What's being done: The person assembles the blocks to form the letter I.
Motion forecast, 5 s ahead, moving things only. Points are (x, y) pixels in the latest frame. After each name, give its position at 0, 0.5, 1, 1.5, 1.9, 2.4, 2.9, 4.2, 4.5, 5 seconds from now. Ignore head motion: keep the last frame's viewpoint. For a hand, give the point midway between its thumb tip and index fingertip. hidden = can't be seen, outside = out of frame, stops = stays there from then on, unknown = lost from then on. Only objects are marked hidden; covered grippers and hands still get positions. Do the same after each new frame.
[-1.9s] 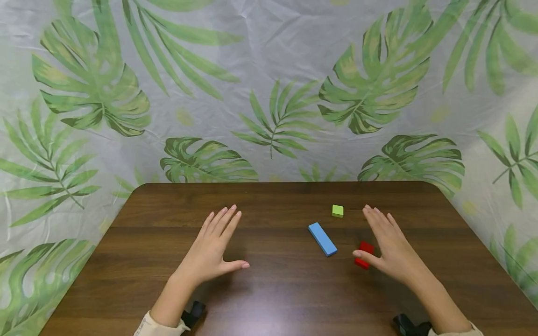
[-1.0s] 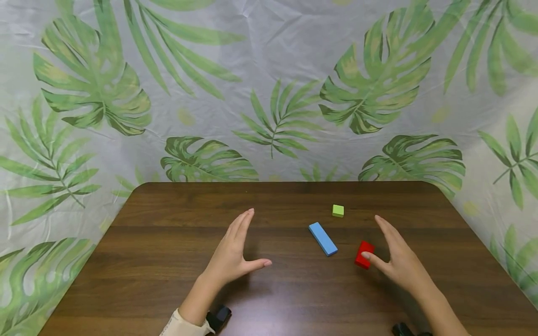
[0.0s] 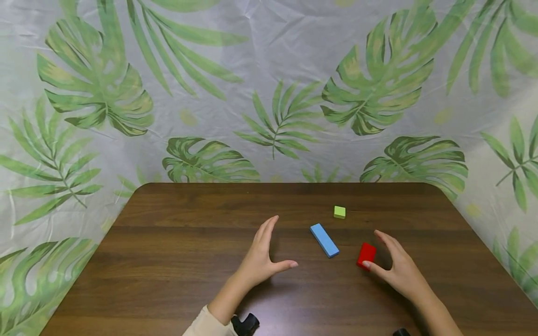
long blue block: (324, 240) (324, 240) (324, 240) (324, 240) (324, 240) (324, 240) (325, 239) (318, 239) (317, 240) (308, 241)

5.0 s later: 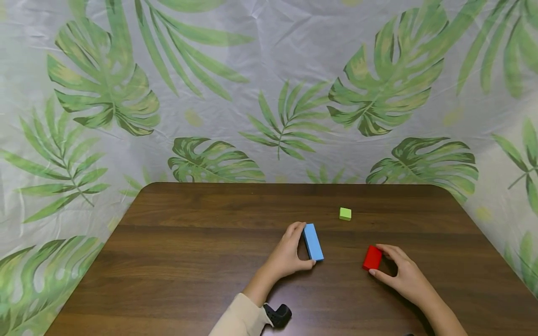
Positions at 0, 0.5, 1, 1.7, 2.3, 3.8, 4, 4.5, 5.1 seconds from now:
long blue block: (314, 243) (304, 245) (299, 248) stops
red rectangular block: (372, 259) (372, 259) (372, 259) (372, 259) (372, 259) (369, 257) (365, 256) (349, 255) (332, 256)
left hand: (313, 240) (305, 241) (299, 244) stops
right hand: (375, 257) (375, 257) (374, 257) (374, 257) (375, 257) (372, 255) (368, 255) (352, 254) (335, 255)

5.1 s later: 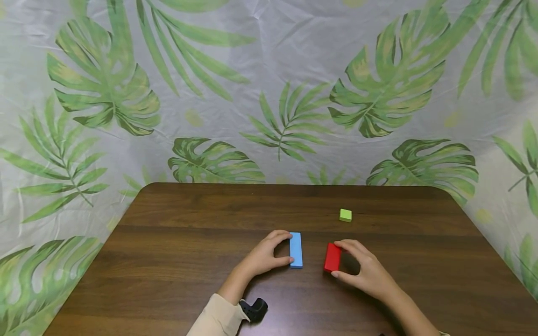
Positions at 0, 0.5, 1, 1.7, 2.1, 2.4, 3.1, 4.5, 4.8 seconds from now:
red rectangular block: (333, 258) (320, 262) (308, 269) (302, 279) (299, 284) stops
right hand: (335, 257) (323, 261) (312, 268) (305, 278) (302, 283) (302, 286) (302, 285) stops

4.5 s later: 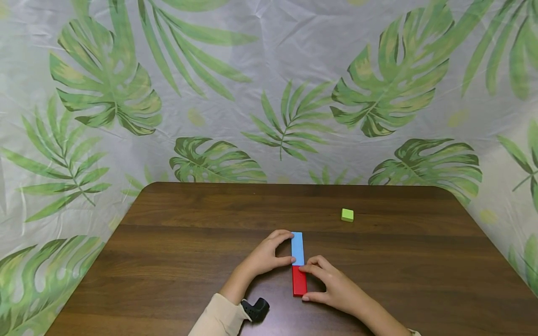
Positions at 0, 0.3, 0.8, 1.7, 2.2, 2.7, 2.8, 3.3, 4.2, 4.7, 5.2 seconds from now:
left hand: (298, 245) (298, 245) (296, 245) (300, 259) unknown
right hand: (304, 282) (303, 282) (303, 283) (304, 283) (304, 276) (311, 254) (312, 250) (321, 232) (343, 211) (349, 209) (350, 212)

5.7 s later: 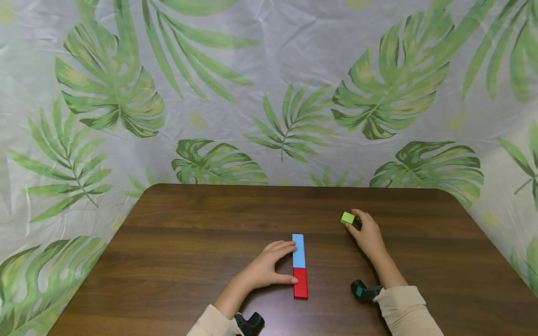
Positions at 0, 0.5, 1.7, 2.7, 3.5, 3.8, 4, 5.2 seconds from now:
small green block: (348, 218) (347, 218) (338, 215) (321, 216) (308, 217) (305, 219) (303, 220) (297, 224)
right hand: (352, 217) (351, 218) (341, 215) (324, 215) (311, 217) (308, 217) (306, 218) (301, 222)

